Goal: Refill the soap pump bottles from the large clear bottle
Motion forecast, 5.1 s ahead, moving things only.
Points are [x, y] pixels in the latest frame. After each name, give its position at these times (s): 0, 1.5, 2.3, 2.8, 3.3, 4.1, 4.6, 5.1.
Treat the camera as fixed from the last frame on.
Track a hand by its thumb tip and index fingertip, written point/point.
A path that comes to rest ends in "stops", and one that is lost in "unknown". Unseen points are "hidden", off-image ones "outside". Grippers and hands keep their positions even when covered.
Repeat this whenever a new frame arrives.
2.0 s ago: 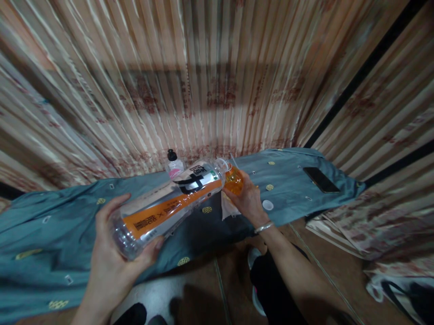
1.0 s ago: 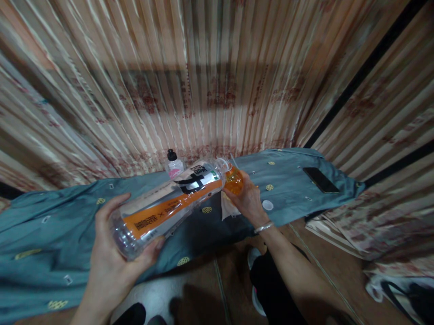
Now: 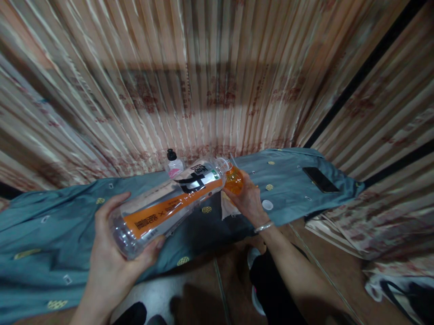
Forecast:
large clear bottle with orange label: [172, 205] [172, 206] [171, 206] [178, 202] [188, 204] [206, 213] [178, 202] [167, 204]
left hand: [162, 234]/[128, 196] [162, 232]/[128, 196] [163, 231]/[128, 195] [167, 232]/[137, 199] [187, 234]/[166, 210] [216, 251]/[202, 219] [185, 215]/[178, 209] unknown

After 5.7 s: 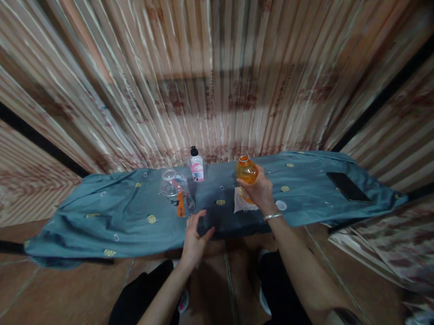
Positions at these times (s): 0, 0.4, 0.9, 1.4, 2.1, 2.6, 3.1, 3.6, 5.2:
orange soap bottle: [247, 174] [247, 178] [240, 178] [234, 179] [234, 181] [233, 181] [231, 181] [235, 180] [239, 180]
white tissue: [243, 202] [243, 202] [243, 202] [243, 202] [251, 204] [250, 204] [247, 177] [243, 161] hidden
left hand: [210, 226]/[205, 213] [241, 208]/[236, 192] [249, 199]/[233, 182] [246, 194]/[228, 176] [245, 198]/[230, 181] unknown
right hand: [237, 178]/[251, 165] [237, 174]/[253, 165] [233, 176]/[245, 168] [249, 171]/[245, 171] [249, 196]/[251, 192] [248, 192]/[247, 194] [244, 174]/[246, 176] [246, 168]/[241, 162] [247, 176]/[241, 174]

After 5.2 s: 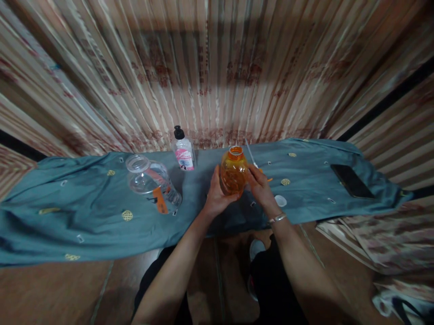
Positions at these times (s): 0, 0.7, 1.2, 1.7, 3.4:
orange soap bottle: [234, 172] [227, 169] [223, 169] [221, 169] [227, 171]
white tissue: hidden [248, 179] [243, 190] stops
orange pump head with tube: [254, 162] [254, 162] [254, 162] [261, 164] outside
left hand: [241, 195]/[223, 164] [241, 191]/[220, 166] [238, 190]/[215, 167] [235, 188]/[212, 165] [233, 188]/[218, 173]
right hand: [244, 169]/[237, 165] [248, 169]/[242, 168] [238, 174]/[232, 173] [246, 179]/[244, 175] outside

